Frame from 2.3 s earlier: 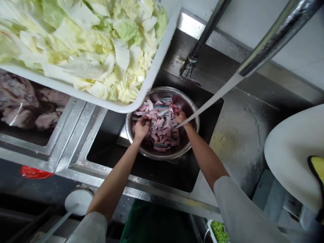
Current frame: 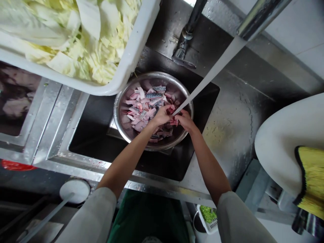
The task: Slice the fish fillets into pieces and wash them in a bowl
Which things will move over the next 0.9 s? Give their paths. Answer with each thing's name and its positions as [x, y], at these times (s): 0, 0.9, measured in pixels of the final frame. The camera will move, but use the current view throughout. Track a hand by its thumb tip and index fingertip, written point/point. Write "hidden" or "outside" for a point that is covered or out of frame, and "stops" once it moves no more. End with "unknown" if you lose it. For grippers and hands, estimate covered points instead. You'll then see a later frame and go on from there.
right hand: [172, 118]/[170, 110] [170, 111]/[170, 108]

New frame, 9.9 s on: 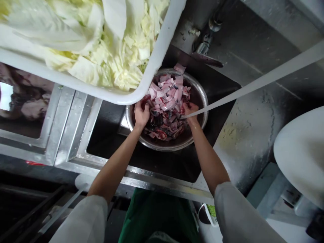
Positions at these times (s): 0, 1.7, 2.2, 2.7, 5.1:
left hand: [149, 102]/[147, 98] [110, 150]/[116, 143] [163, 118]/[149, 105] [159, 120]/[159, 110] [158, 96]/[160, 102]

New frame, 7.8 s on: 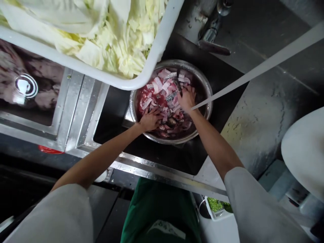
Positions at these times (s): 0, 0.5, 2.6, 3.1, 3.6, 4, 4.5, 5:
pile of sliced raw fish pieces: [166, 101] [167, 100] hidden [168, 100] [170, 95] stops
left hand: [161, 122]/[166, 119] [179, 92]/[178, 87] unknown

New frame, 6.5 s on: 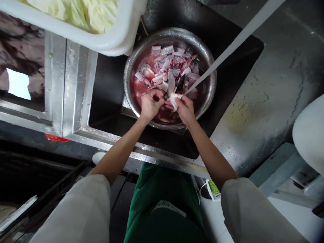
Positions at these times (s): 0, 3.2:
left hand: [162, 97]/[162, 96] [163, 77]/[162, 73]

